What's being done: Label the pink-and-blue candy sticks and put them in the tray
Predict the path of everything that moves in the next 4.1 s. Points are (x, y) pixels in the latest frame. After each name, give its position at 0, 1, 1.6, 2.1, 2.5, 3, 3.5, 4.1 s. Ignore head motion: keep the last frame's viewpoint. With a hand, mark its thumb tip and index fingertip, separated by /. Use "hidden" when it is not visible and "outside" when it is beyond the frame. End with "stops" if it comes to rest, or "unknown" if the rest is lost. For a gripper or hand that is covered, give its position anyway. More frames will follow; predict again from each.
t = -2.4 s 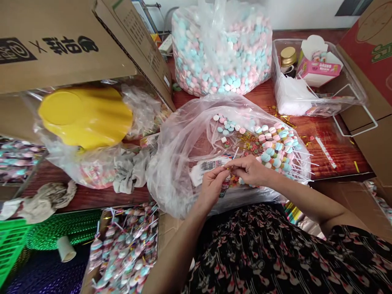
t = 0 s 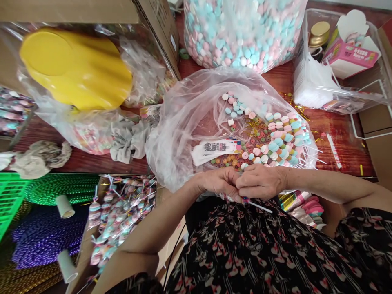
wrapped pink-and-blue candy stick: (235, 196) (207, 165) (214, 151) hidden hidden hidden hidden hidden
pink-and-blue candy stick: hidden hidden hidden hidden hidden hidden (291, 134) (282, 138)
left hand: (243, 205)/(238, 204) (220, 133)/(219, 116) (221, 152)/(225, 140) (126, 199)/(115, 195) (224, 149)/(225, 147) (223, 149)/(224, 145) (223, 150)/(224, 147) (223, 149)/(224, 150)
right hand: (244, 197)/(243, 196) (227, 147)/(227, 153) (224, 143)/(229, 144) (230, 190)/(227, 193) (258, 175)/(252, 177) (306, 145)/(302, 148) (310, 146)/(307, 146) (304, 149)/(303, 148)

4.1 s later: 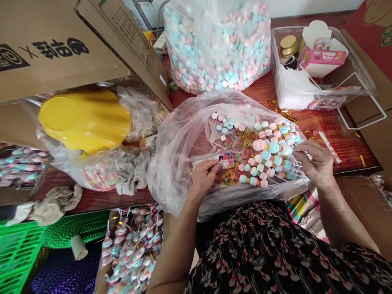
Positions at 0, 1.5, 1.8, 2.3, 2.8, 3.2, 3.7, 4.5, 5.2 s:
pink-and-blue candy stick: (272, 147) (239, 158) (240, 158) (238, 165) (240, 170) (237, 175) (232, 174) (229, 178) (230, 180)
clear printed candy wrapper: (214, 164) (207, 166) (206, 166) (211, 171) (224, 182) (223, 184) (224, 183) (224, 186) (220, 185)
left hand: (220, 165)/(222, 166) (213, 165)/(216, 166) (212, 169)/(216, 168) (221, 172)/(222, 159) (243, 188)/(241, 177) (244, 188)/(239, 180) (242, 187)/(239, 173) (241, 187)/(235, 183) (237, 184)/(225, 183)
right hand: (294, 154)/(293, 153) (257, 154)/(256, 155) (259, 152)/(257, 155) (264, 159)/(257, 161) (260, 163)/(259, 164) (255, 171)/(255, 171) (237, 170)/(241, 170) (239, 176)/(243, 176) (244, 177)/(245, 178)

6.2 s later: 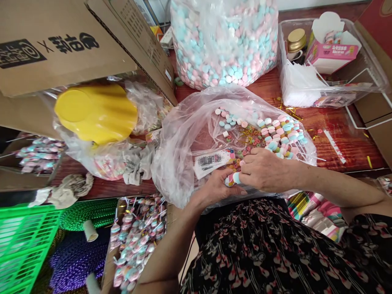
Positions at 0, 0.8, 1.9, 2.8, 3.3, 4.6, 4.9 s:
left hand: (244, 190)/(239, 183) (245, 195)/(241, 187) (244, 196)/(241, 186) (235, 178)/(230, 179) (244, 189)/(240, 177) (244, 195)/(235, 187) (245, 191)/(237, 186)
right hand: (242, 178)/(248, 179) (242, 174)/(247, 175) (244, 175)/(248, 176) (243, 176)/(246, 177) (235, 174)/(240, 174) (243, 159)/(242, 166) (236, 175)/(236, 177)

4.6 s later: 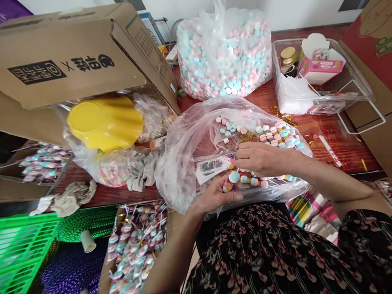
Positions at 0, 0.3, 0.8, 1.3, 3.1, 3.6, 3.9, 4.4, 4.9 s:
pink-and-blue candy stick: (232, 180) (231, 182) (230, 186) (227, 181) (221, 191) (214, 200) (217, 214) (212, 203) (213, 193)
clear printed candy wrapper: (225, 192) (226, 193) (227, 196) (225, 185) (221, 193) (214, 202) (216, 216) (210, 205) (213, 194)
left hand: (245, 197)/(237, 191) (246, 193)/(238, 190) (246, 189)/(237, 193) (228, 173)/(231, 176) (216, 174)/(221, 171) (221, 181)/(221, 189) (229, 198)/(226, 207) (221, 189)/(220, 199) (224, 186)/(226, 187)
right hand: (244, 162)/(243, 170) (237, 178)/(238, 180) (231, 184)/(231, 183) (230, 160)/(225, 163) (213, 175)/(211, 175) (222, 174)/(215, 173) (230, 190)/(227, 189) (223, 188)/(218, 190) (229, 171)/(231, 172)

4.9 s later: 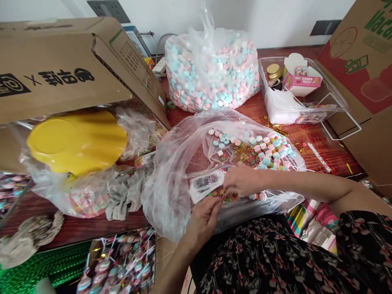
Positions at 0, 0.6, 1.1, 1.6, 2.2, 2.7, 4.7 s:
pink-and-blue candy stick: (211, 214) (210, 206) (219, 201) (220, 204) (223, 206) (219, 242) hidden
clear printed candy wrapper: (211, 216) (211, 208) (219, 203) (219, 206) (222, 208) (217, 244) hidden
gold twist tie: hidden hidden (220, 183) (215, 188) (229, 188) (238, 219) hidden
left hand: (223, 205)/(224, 206) (212, 192)/(213, 192) (222, 185)/(223, 186) (223, 189)/(223, 190) (231, 193)/(231, 198) (241, 235)/(241, 237) (140, 268)/(138, 249)
right hand: (227, 187)/(228, 188) (239, 145)/(238, 145) (226, 181)/(218, 187) (228, 189)/(217, 183) (231, 194)/(235, 195) (247, 232)/(244, 229) (198, 249)/(186, 248)

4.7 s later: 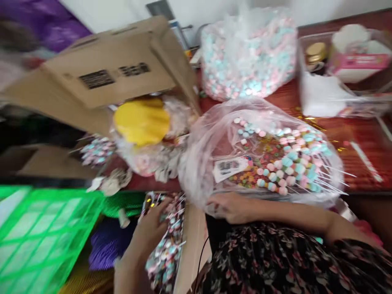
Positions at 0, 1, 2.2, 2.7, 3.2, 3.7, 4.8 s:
pink-and-blue candy stick: hidden hidden (259, 158) (256, 162) (260, 163) (263, 172) (262, 185)
clear printed candy wrapper: (230, 167) (232, 160) (228, 163) (228, 165) (233, 164) (242, 179) (249, 192)
left hand: (175, 217)/(175, 204) (235, 167)/(237, 162) (237, 167)/(239, 166) (238, 167)/(241, 167) (239, 171)/(241, 170) (254, 183)/(256, 173) (269, 205)/(268, 175)
right hand: (216, 217)/(207, 213) (324, 170)/(319, 169) (283, 160)/(279, 160) (282, 161)/(280, 164) (281, 159)/(280, 163) (280, 168)/(278, 169) (272, 184)/(274, 184)

